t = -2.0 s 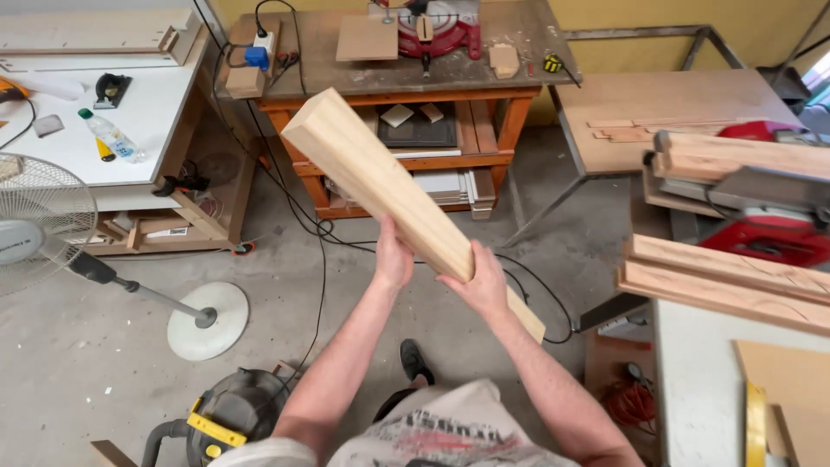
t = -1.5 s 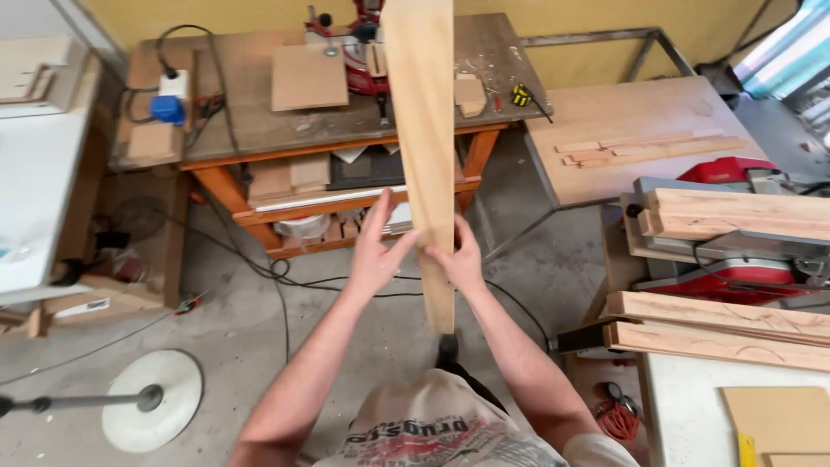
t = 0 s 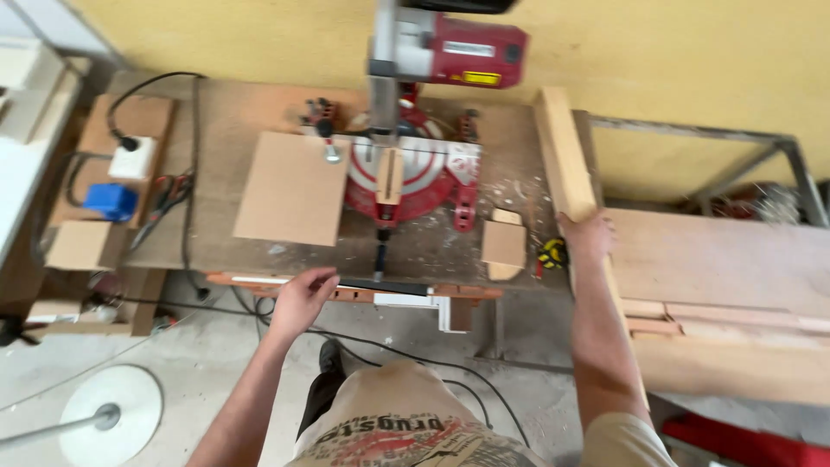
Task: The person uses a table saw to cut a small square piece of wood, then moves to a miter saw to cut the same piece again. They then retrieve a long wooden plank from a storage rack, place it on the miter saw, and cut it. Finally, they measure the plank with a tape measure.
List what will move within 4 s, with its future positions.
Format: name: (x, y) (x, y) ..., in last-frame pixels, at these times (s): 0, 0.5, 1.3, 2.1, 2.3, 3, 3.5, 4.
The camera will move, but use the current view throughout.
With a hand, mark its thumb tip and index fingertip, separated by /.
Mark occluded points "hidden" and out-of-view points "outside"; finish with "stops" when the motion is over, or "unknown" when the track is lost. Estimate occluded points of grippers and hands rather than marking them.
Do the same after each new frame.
long pale wooden plank: (586, 240) (555, 239) stops
left hand: (334, 281)/(332, 272) (285, 149)/(287, 152) (300, 115)/(303, 129) (300, 114)/(309, 132) (308, 116)/(318, 133) (293, 110)/(305, 127) (301, 115)/(312, 126) (303, 95)/(306, 115)
right hand: (556, 217)/(602, 213) (324, 155)/(347, 164) (307, 133)/(324, 129) (311, 140)/(316, 125) (311, 142)/(319, 128) (308, 136)/(311, 122) (303, 136)/(305, 121) (291, 123)/(311, 121)

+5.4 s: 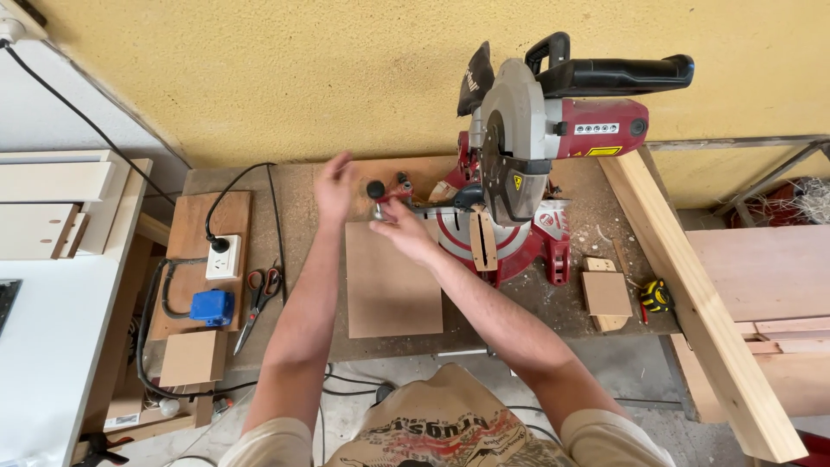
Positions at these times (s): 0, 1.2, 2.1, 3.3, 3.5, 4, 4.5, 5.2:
long pale wooden plank: (687, 288) (687, 288) (687, 288) (721, 279) (764, 310) (625, 379) outside (320, 326)
large square MDF board: (393, 278) (364, 283) (332, 207) (325, 200) stops
red hold-down clamp with black knob: (386, 196) (399, 184) stops
left hand: (363, 173)/(360, 160) (299, 289)/(292, 290) (308, 239)/(304, 237) (413, 382)/(414, 389) (432, 399)/(435, 404) outside/(504, 439) outside/(375, 424) (366, 327)/(351, 272)
right hand: (371, 222)/(390, 199) (402, 302)/(403, 293) (472, 370)/(471, 372) (691, 267)/(715, 261) (728, 304)/(756, 305) (573, 442)/(601, 406) (480, 384)/(493, 362) (488, 338)/(484, 336)

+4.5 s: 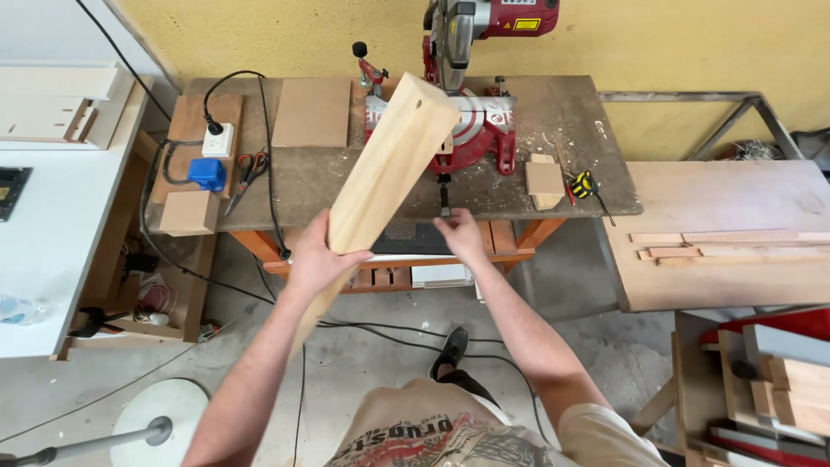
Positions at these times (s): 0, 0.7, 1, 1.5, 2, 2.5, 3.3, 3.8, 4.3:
long pale wooden plank: (363, 208) (301, 162) (318, 148) (281, 124) (285, 119) (292, 105) (297, 106) (331, 97) (297, 110)
red and silver miter saw: (456, 62) (456, 62) (456, 62) (456, 62) (456, 62) (456, 62) (456, 62) (456, 62) (477, 56)
left hand: (376, 256)/(336, 207) (337, 187)/(326, 138) (355, 176)/(352, 130) (334, 157)/(337, 115) (338, 150)/(342, 109) (338, 150)/(343, 108) (432, 136)/(414, 107) (433, 135)/(416, 103) (432, 135)/(419, 101)
right hand: (428, 224)/(442, 215) (442, 211)/(440, 215) (444, 210)/(442, 213) (450, 210)/(447, 214) (460, 193)/(465, 194) (436, 120)/(435, 109) (444, 128)/(438, 115) unknown

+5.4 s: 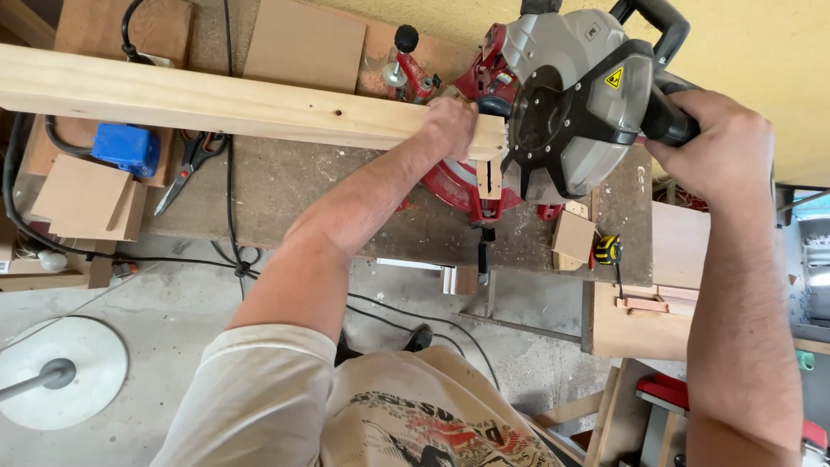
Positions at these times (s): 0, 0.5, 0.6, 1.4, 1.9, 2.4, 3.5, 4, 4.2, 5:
right hand: (650, 138)/(662, 108) (645, 137)/(661, 111) (643, 137)/(661, 110) (643, 138)/(658, 108) (641, 138)/(657, 117) (646, 134)/(660, 110) (643, 132)/(661, 116) (629, 147)/(647, 134) (628, 151)/(642, 140) (611, 163)/(629, 143)

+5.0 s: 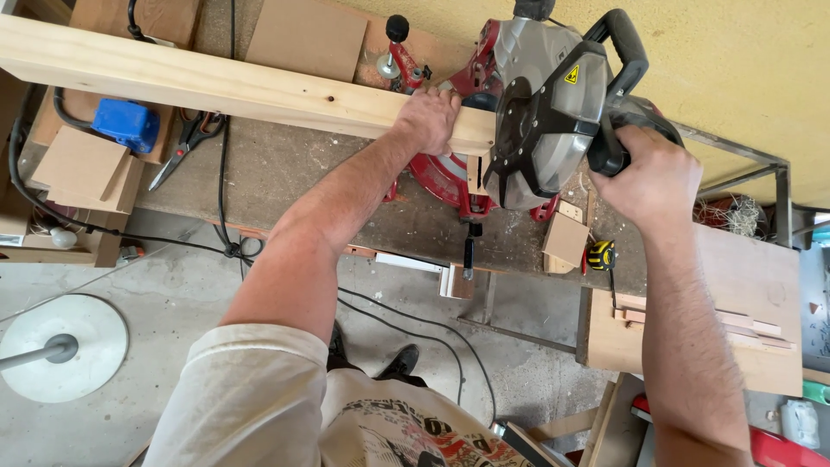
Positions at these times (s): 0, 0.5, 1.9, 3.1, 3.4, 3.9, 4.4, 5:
long pale wooden plank: (246, 91) (247, 91) (248, 92) (256, 94) (272, 97) (324, 116) (358, 119) (288, 106)
red and silver miter saw: (546, 114) (544, 119) (538, 131) (564, 93) (557, 82) stops
left hand: (450, 155)/(452, 108) (450, 156)/(452, 108) (451, 157)/(452, 108) (452, 158)/(455, 107) (456, 161)/(456, 108) (452, 170)/(444, 120) (456, 168)/(442, 131) (436, 163)/(434, 116)
right hand: (594, 161)/(613, 142) (588, 169)/(604, 156) (568, 195)/(583, 180) (671, 59)/(726, 18) (683, 42)/(728, 9) (572, 193)/(571, 190) (482, 171)/(503, 138) (470, 142)/(468, 149)

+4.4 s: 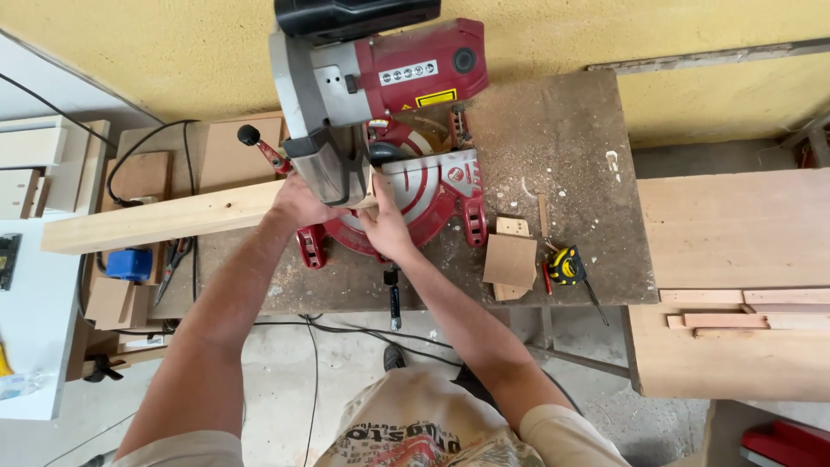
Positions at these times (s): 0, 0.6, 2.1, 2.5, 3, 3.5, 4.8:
long pale wooden plank: (214, 211) (199, 211) (337, 364) (426, 379) (424, 443) (323, 458) (528, 281)
left hand: (355, 213)/(339, 182) (353, 211)/(336, 169) (305, 439)/(297, 366) outside/(397, 398) outside outside/(145, 422) (328, 322)/(302, 268)
right hand: (360, 213)/(377, 173) (366, 184)/(377, 187) (353, 437)/(373, 353) (420, 443)/(451, 386) (430, 458)/(461, 406) outside/(424, 421) (523, 298)/(524, 250)

